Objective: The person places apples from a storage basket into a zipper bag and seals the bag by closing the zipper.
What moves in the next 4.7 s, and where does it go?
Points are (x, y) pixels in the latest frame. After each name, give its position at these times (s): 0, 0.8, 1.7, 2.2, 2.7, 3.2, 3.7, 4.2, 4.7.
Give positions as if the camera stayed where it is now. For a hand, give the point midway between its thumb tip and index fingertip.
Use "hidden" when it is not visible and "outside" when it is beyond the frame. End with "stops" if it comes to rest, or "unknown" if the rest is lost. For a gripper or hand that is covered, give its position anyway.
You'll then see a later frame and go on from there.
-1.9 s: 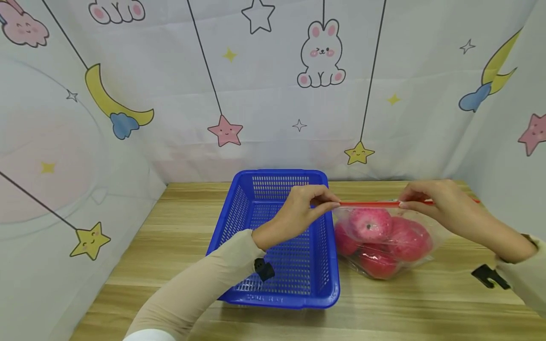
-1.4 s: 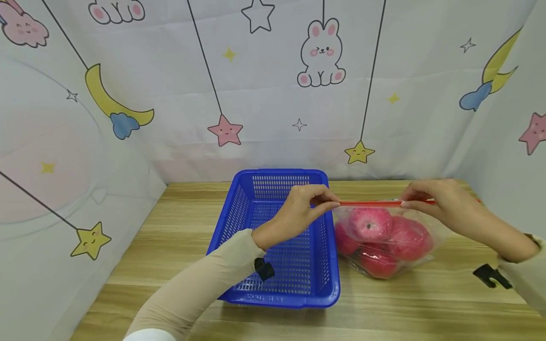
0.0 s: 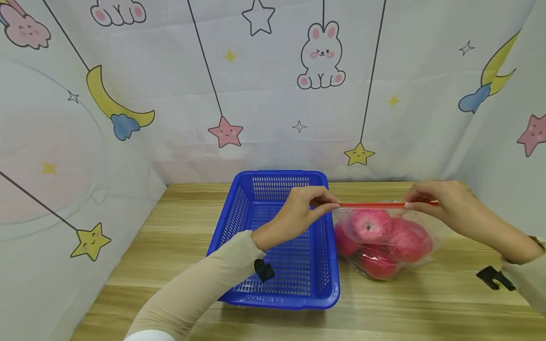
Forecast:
right hand: (400, 207) (401, 207) (404, 206) (406, 207) (409, 207) (410, 206) (412, 206) stops

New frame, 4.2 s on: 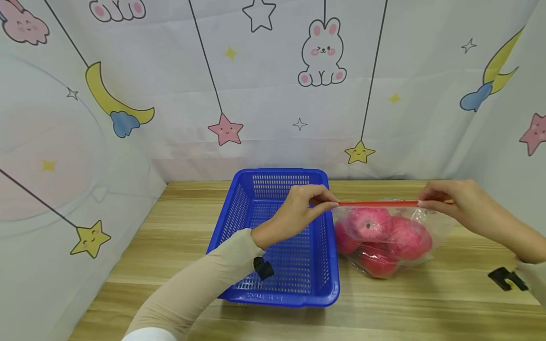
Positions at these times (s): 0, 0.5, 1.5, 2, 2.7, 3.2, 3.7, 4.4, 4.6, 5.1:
right hand: (414, 205) (416, 206) (420, 206) (423, 207) (425, 206) (426, 206) (429, 206) (433, 204) stops

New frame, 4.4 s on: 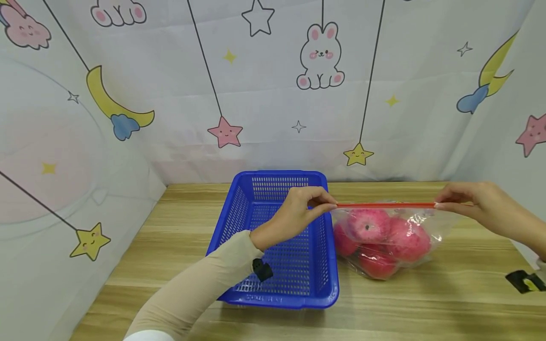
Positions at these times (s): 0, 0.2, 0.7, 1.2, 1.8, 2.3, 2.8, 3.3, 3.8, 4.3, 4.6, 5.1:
right hand: (431, 205) (432, 205) (434, 205) (437, 205) (441, 205) (443, 206) (445, 206) (446, 205) (449, 205) (451, 205) stops

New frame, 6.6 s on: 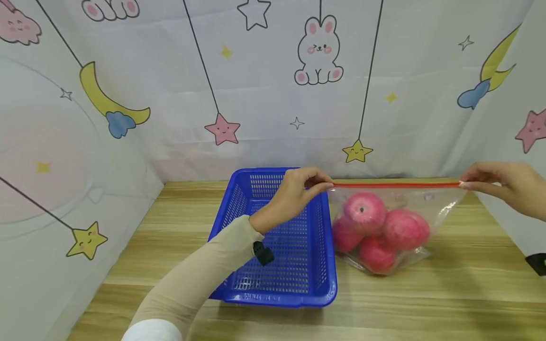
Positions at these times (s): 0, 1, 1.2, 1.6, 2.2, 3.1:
clear zipper bag of apples: (386, 224) (382, 194) (382, 198) (382, 200) (381, 205) hidden
left hand: (327, 185) (331, 158) (331, 160) (331, 162) (327, 168) unknown
right hand: (454, 185) (445, 163) (446, 165) (445, 167) (448, 170) unknown

